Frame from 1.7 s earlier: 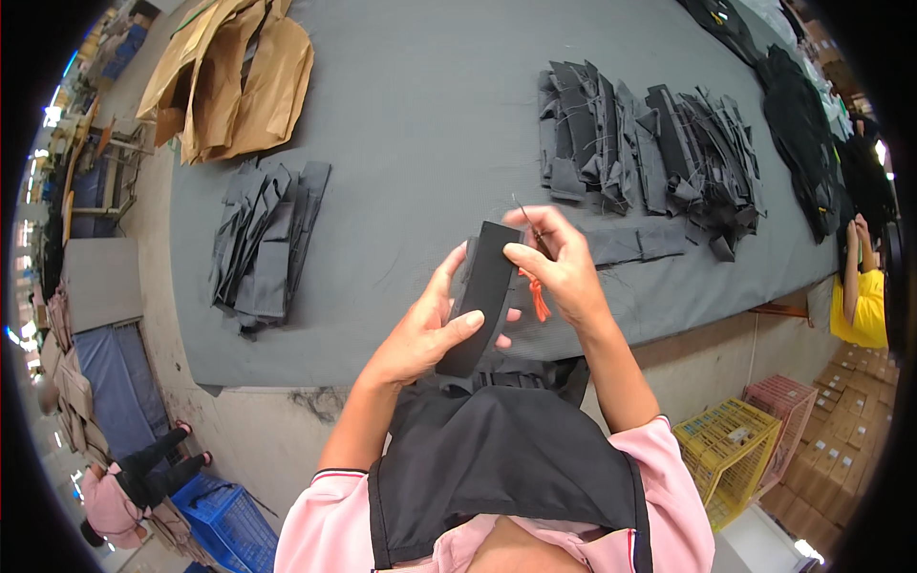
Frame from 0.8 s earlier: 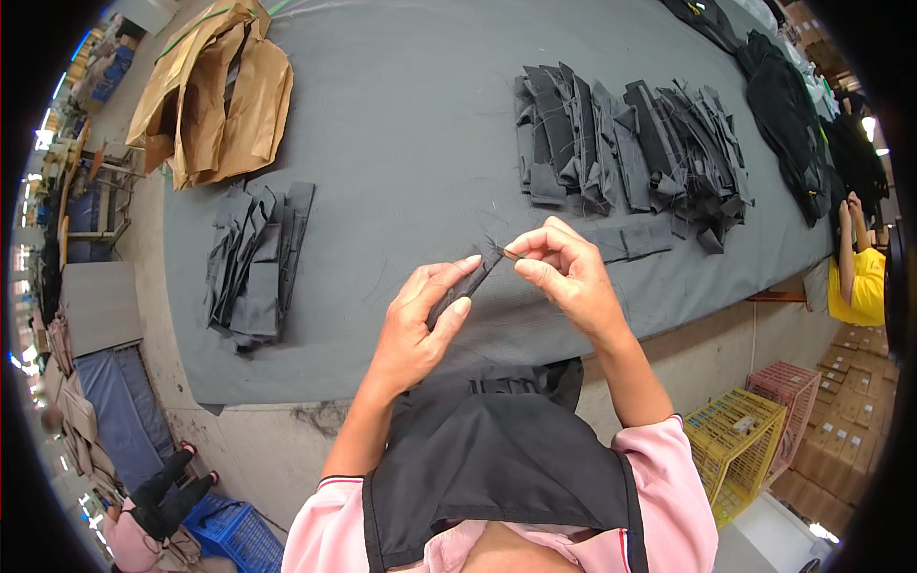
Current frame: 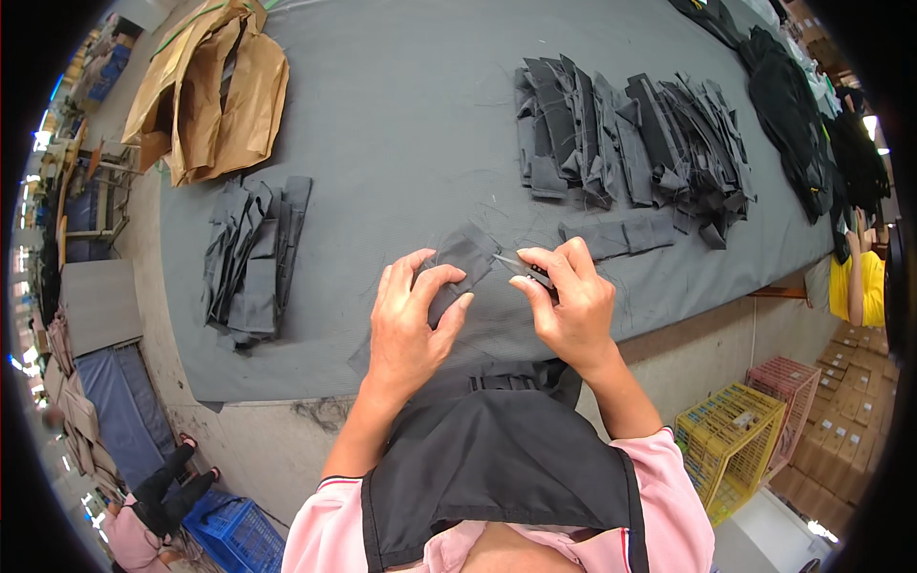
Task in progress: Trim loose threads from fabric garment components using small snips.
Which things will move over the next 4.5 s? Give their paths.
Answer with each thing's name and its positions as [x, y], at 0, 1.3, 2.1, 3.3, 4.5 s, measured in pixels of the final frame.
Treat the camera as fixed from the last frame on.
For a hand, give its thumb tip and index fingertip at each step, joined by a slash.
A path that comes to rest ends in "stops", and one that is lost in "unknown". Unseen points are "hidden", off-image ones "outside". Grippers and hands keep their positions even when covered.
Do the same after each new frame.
dark gray fabric strip: [456, 272] [455, 295] [452, 313] [457, 314] [459, 318]
black thread snips with orange cord: [527, 272] [516, 241] [496, 293] [479, 286] [490, 324]
left hand: [461, 298]/[451, 274] [467, 285]/[473, 271] [469, 322]/[462, 289] [452, 289]/[475, 284] [451, 294]/[448, 272]
right hand: [519, 277]/[531, 255] [498, 250]/[511, 228] [511, 301]/[501, 279] [481, 294]/[481, 268] [483, 324]/[478, 301]

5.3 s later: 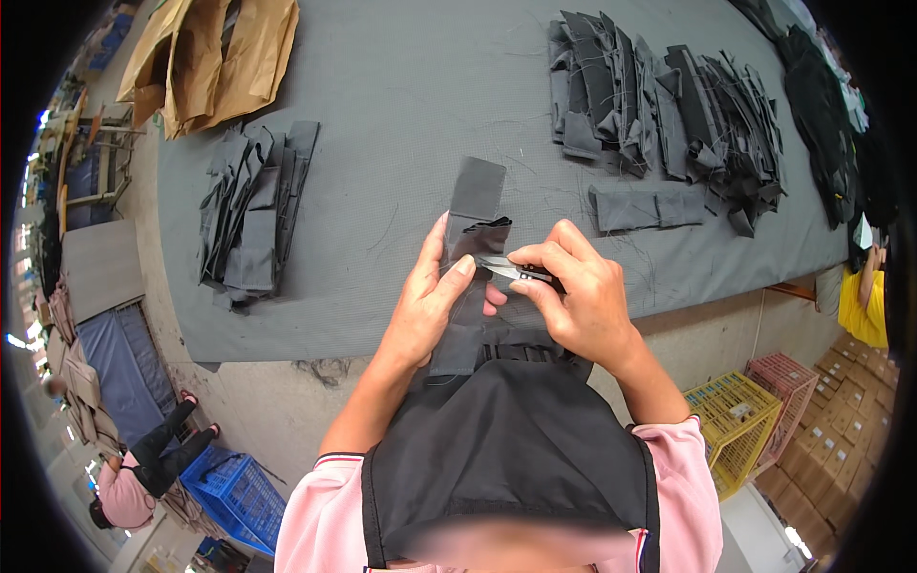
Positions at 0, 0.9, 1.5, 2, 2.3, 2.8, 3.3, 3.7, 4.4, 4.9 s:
black thread snips with orange cord: [516, 269] [503, 280] [506, 288] [534, 278] [502, 299] [546, 261] [540, 257] [545, 257] [532, 251] [508, 255]
left hand: [471, 257]/[469, 218] [482, 288]/[463, 218] [485, 290]/[460, 217] [487, 281]/[473, 228] [478, 267]/[479, 234] [479, 282]/[469, 222] [488, 281]/[485, 235] [487, 280]/[486, 232] [488, 281]/[487, 238] [495, 288]/[488, 238]
right hand: [522, 284]/[526, 264] [516, 295]/[517, 270] [514, 297]/[515, 277] [516, 289]/[520, 262] [502, 294]/[497, 271] [534, 267]/[547, 239] [536, 264]/[542, 236] [543, 266]/[549, 240] [535, 262]/[540, 238] [529, 266]/[511, 236]

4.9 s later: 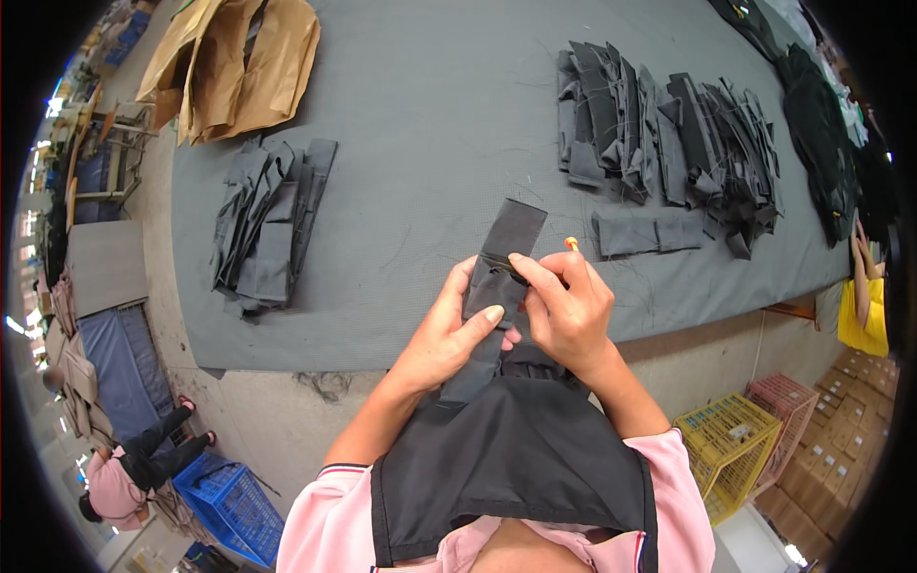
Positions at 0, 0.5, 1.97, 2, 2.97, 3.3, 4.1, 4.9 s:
dark gray fabric strip: [490, 295] [494, 294] [452, 264] [446, 260] [440, 238] [446, 238] [455, 239] [443, 232]
black thread snips with orange cord: [516, 275] [522, 274] [539, 257] [536, 264] [500, 328] [498, 332] [517, 328] [520, 301]
left hand: [503, 305]/[497, 259] [508, 306]/[503, 261] [455, 254]/[468, 239] [439, 243]/[459, 233] [429, 204]/[440, 208] [437, 203]/[446, 205] [449, 211]/[463, 209] [441, 204]/[440, 202]
right hand: [535, 286]/[519, 257] [542, 287]/[531, 260] [538, 272]/[538, 256] [537, 285]/[537, 267] [513, 338]/[507, 319] [504, 340]/[502, 323] [506, 342]/[506, 316] [515, 311]/[520, 285]

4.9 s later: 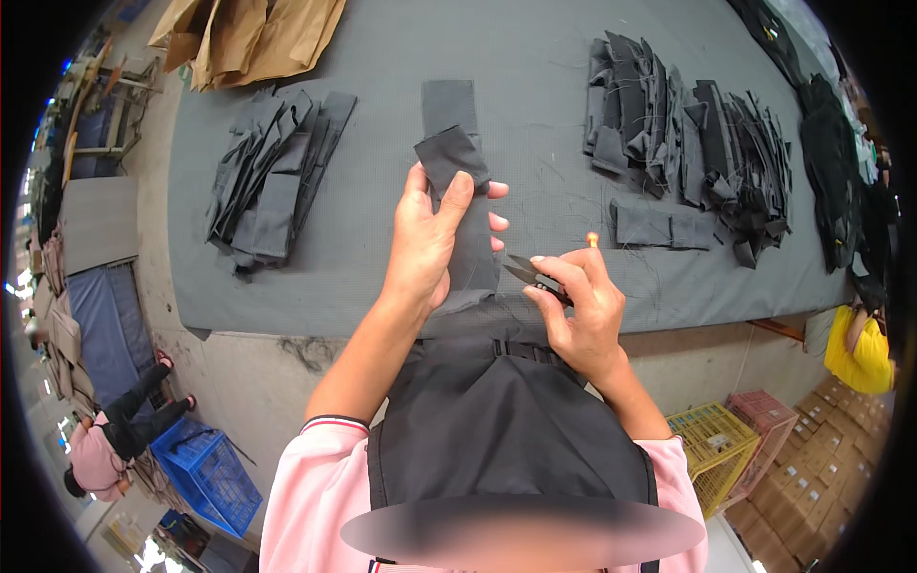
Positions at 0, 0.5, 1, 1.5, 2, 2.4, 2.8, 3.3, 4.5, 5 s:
dark gray fabric strip: [466, 198] [469, 200] [473, 202] [477, 210] [480, 220] [480, 221] [494, 233] [496, 225] [483, 290] [473, 264]
black thread snips with orange cord: [537, 278] [530, 285] [525, 282] [503, 293] [505, 304] [510, 307] [515, 263] [531, 223] [559, 270] [553, 256]
left hand: [470, 167]/[465, 167] [472, 173]/[467, 172] [474, 176]/[471, 172] [475, 195]/[482, 176] [474, 198]/[489, 189] [462, 193]/[489, 196] [490, 246]/[477, 189] [492, 235]/[470, 213] [513, 273]/[480, 253] [484, 245]/[469, 226]
right hand: [530, 288]/[540, 261] [520, 291]/[528, 264] [524, 290]/[531, 269] [503, 298]/[509, 281] [508, 306]/[521, 296] [508, 313]/[519, 298] [517, 268]/[510, 226] [543, 216]/[538, 224] [535, 239]/[529, 224] [530, 258]/[548, 232]

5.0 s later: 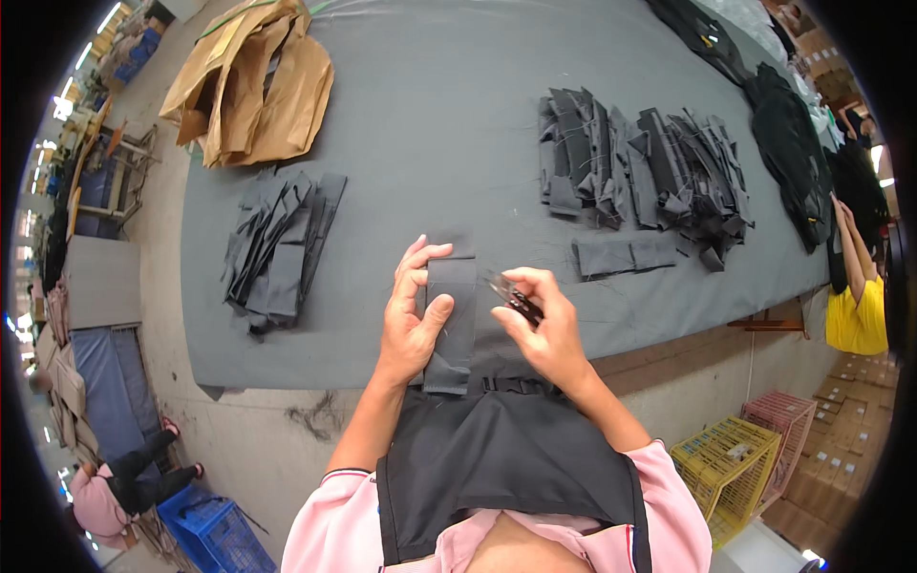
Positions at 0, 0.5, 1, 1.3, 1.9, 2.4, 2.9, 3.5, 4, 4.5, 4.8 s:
dark gray fabric strip: [450, 315] [452, 323] [454, 325] [461, 331] [462, 328] [476, 313] [462, 300] [469, 295] stops
black thread snips with orange cord: [516, 299] [512, 314] [518, 314] [499, 318] [510, 302] [510, 274] [498, 360] [502, 271] [511, 292] stops
left hand: [456, 298]/[443, 284] [458, 308]/[450, 292] [461, 313]/[453, 296] [478, 335]/[449, 306] [471, 305]/[447, 297] [479, 275]/[457, 294] [439, 236]/[438, 269] [477, 299]/[472, 295] [471, 299]/[448, 316] stops
right hand: [497, 304]/[509, 280] [502, 322]/[510, 299] [505, 317]/[511, 299] [499, 321]/[501, 300] [501, 314]/[504, 292] [492, 267]/[496, 267] [486, 349]/[464, 335] [484, 286]/[486, 292] [510, 303]/[516, 276] stops

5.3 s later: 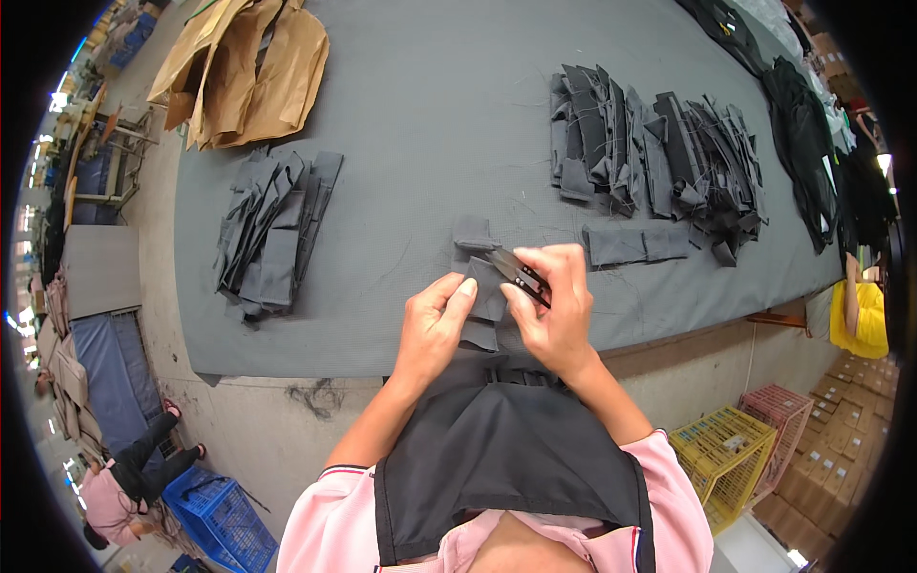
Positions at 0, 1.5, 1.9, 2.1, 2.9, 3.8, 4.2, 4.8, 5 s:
dark gray fabric strip: [479, 286] [476, 297] [482, 301] [483, 304] [470, 298] [481, 299] [488, 304] [494, 308] [495, 308]
black thread snips with orange cord: [523, 276] [545, 305] [531, 318] [523, 315] [531, 316] [524, 315] [513, 322] stops
left hand: [473, 285]/[470, 302] [465, 269]/[459, 294] [464, 272]/[461, 295] [464, 274]/[462, 289] [458, 269]/[460, 284] [464, 268]/[461, 292] [467, 269]/[470, 287] [474, 278]/[480, 285] [475, 278]/[481, 285]
right hand: [508, 287]/[521, 258] [524, 309]/[541, 283] [522, 325]/[530, 302] [522, 322]/[527, 305] [513, 320]/[522, 300] [519, 321]/[526, 305] [511, 328]/[524, 316] stops

